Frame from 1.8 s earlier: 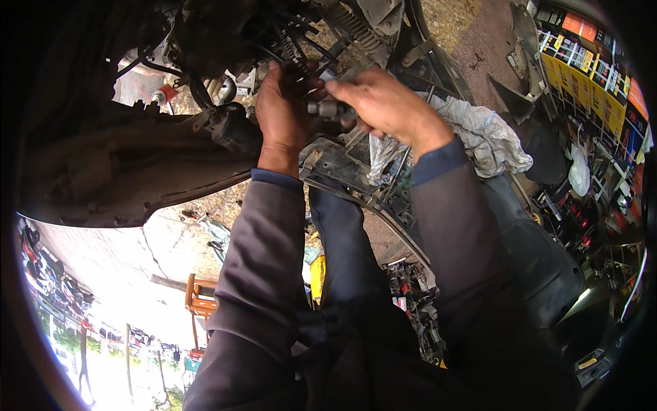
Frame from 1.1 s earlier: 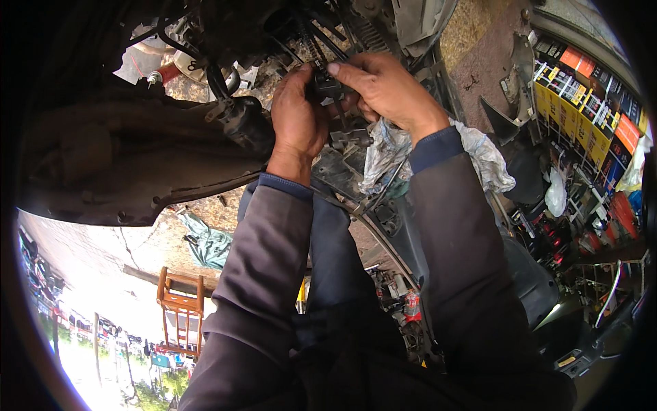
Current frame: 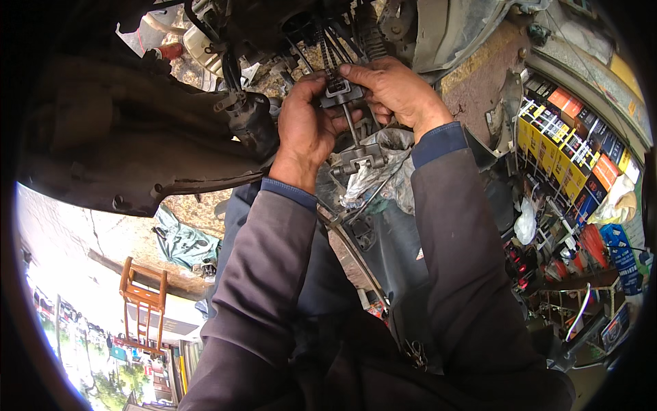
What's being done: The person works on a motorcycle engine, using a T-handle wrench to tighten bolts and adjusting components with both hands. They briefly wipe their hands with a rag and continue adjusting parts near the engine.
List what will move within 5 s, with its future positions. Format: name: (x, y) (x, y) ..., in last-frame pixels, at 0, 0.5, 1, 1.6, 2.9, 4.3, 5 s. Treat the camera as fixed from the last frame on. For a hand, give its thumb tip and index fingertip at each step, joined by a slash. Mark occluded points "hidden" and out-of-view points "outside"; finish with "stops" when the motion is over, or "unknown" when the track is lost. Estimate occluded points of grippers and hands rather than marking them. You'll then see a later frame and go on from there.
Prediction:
metal chain breaker tool: (344, 103) (343, 103) (344, 100) (341, 98) (335, 90) (335, 93) (309, 90)
left hand: (315, 80)/(328, 77) (318, 82)/(324, 77) (319, 80)/(329, 73) (321, 76)/(327, 74) (316, 70)/(327, 72) (312, 71)/(323, 74) (284, 69)/(313, 60)
right hand: (341, 68)/(364, 93) (344, 68)/(356, 91) (348, 63)/(349, 85) (360, 67)/(357, 85) (348, 65)/(352, 68) (354, 73)/(355, 77) (317, 84)/(309, 71)

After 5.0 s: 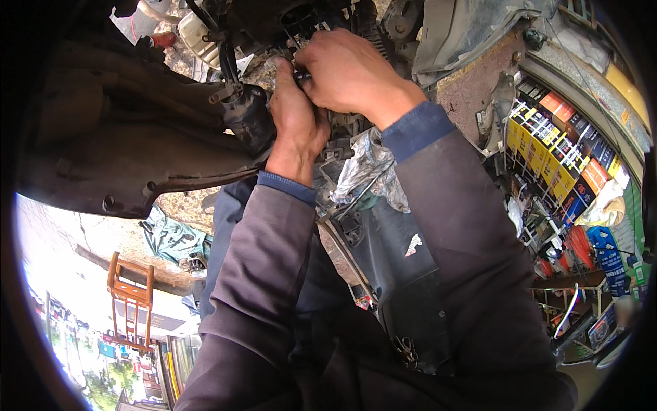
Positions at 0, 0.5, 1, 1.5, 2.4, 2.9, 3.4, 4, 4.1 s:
metal chain breaker tool: (306, 84) (301, 76) (307, 80) (330, 91) (337, 89) (313, 90) (301, 78) hidden hidden
left hand: (281, 62)/(311, 53) (280, 59)/(318, 53) (283, 59)/(323, 55) (300, 67)/(316, 66) (318, 64)/(323, 64) (289, 63)/(310, 57) (282, 65)/(307, 56) (281, 59)/(318, 53) (281, 59)/(317, 53)
right hand: (315, 79)/(307, 65) (309, 74)/(305, 66) (316, 79)/(311, 66) (361, 71)/(366, 64) (357, 71)/(354, 76) (313, 68)/(309, 49) (308, 79)/(302, 66) (314, 77)/(312, 70) (314, 75)/(312, 68)

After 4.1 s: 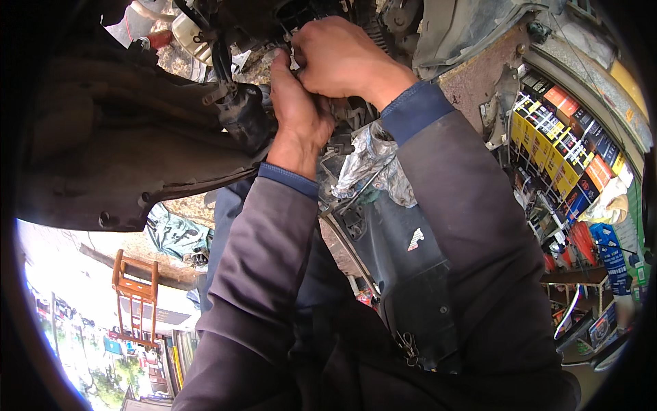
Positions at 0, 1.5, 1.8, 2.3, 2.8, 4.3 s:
metal chain breaker tool: hidden (337, 83) (337, 82) (336, 76) (338, 79) (321, 76)
T-handle socket wrench: (374, 178) (374, 178) (374, 178) (374, 178) (374, 178) (453, 128)
left hand: (277, 55)/(314, 48) (319, 57)/(325, 59) (317, 53)/(324, 57) (313, 50)/(325, 54) (307, 54)/(319, 56) (297, 52)/(307, 54)
right hand: (311, 71)/(309, 63) (360, 70)/(357, 69) (359, 65)/(359, 77) (361, 60)/(362, 73) (380, 77)/(370, 91) (511, 127)/(501, 138)

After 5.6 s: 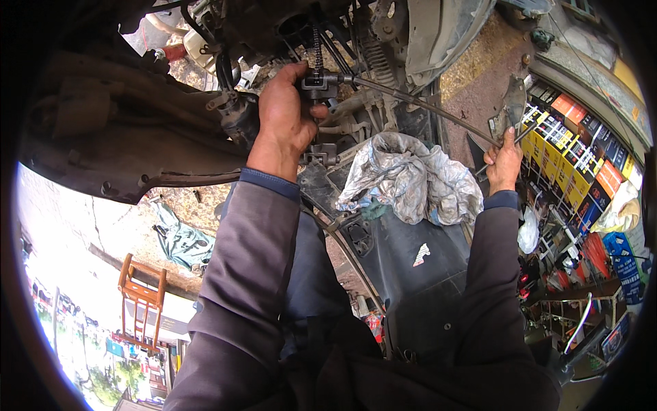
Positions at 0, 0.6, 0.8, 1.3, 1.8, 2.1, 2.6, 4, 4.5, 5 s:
T-handle socket wrench: (436, 110) (433, 111) (436, 111) (440, 100) (442, 99) (440, 94) (434, 101) (432, 96) (446, 84) (446, 87)
right hand: (512, 127)/(505, 141) (509, 129)/(502, 143) (522, 133)/(512, 142) (519, 114)/(520, 125) (513, 107)/(519, 125) (516, 104)/(525, 100) (507, 113)/(512, 117) (508, 107)/(515, 116) (546, 121)/(536, 102) (548, 99)/(530, 105)

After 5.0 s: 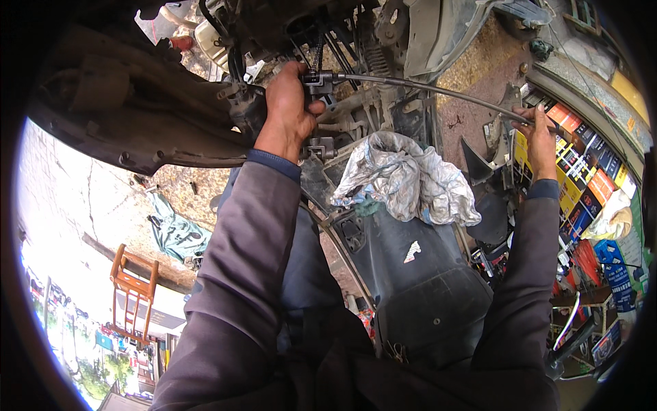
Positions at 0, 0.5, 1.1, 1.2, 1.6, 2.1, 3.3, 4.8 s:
metal chain breaker tool: (320, 85) (322, 87) (323, 89) (323, 89) (323, 89) (328, 94) (327, 92) (342, 108)
T-handle socket wrench: (441, 90) (440, 95) (439, 95) (439, 95) (441, 96) (432, 102) (384, 174) (404, 160)
engine timing chain: (318, 51) (318, 53) (319, 53) (319, 54) (320, 53) (326, 57) (323, 51) (329, 59)
left hand: (300, 64)/(308, 68) (301, 67)/(309, 71) (303, 68)/(311, 71) (303, 67)/(311, 70) (304, 66)/(312, 70) (312, 67)/(319, 73) (307, 73)/(317, 69) (319, 79)/(319, 75)
right hand: (540, 106)/(523, 111) (535, 98)/(526, 117) (532, 91)/(527, 115) (532, 90)/(527, 114) (545, 135)/(531, 113) (488, 109)/(482, 106) (398, 147)/(401, 143) (374, 104)/(378, 103)

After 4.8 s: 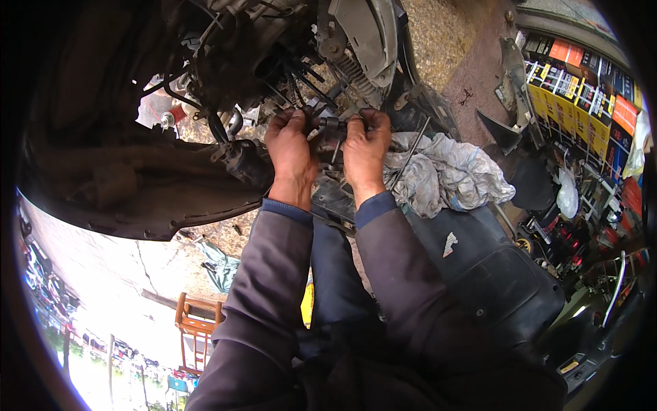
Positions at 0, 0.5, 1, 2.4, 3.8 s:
metal chain breaker tool: (328, 129) (341, 140) (339, 133) (322, 136) (317, 229)
engine timing chain: (298, 90) (311, 86) (318, 86) (318, 87) (325, 97)
left hand: (297, 110)/(297, 107) (329, 111)/(326, 105) (334, 106)/(343, 95) (312, 112)/(319, 107) (316, 223)/(319, 212)
right hand: (356, 115)/(362, 112) (349, 123)/(347, 116) (347, 104)/(350, 99) (327, 112)/(334, 104) (393, 203)/(393, 205)

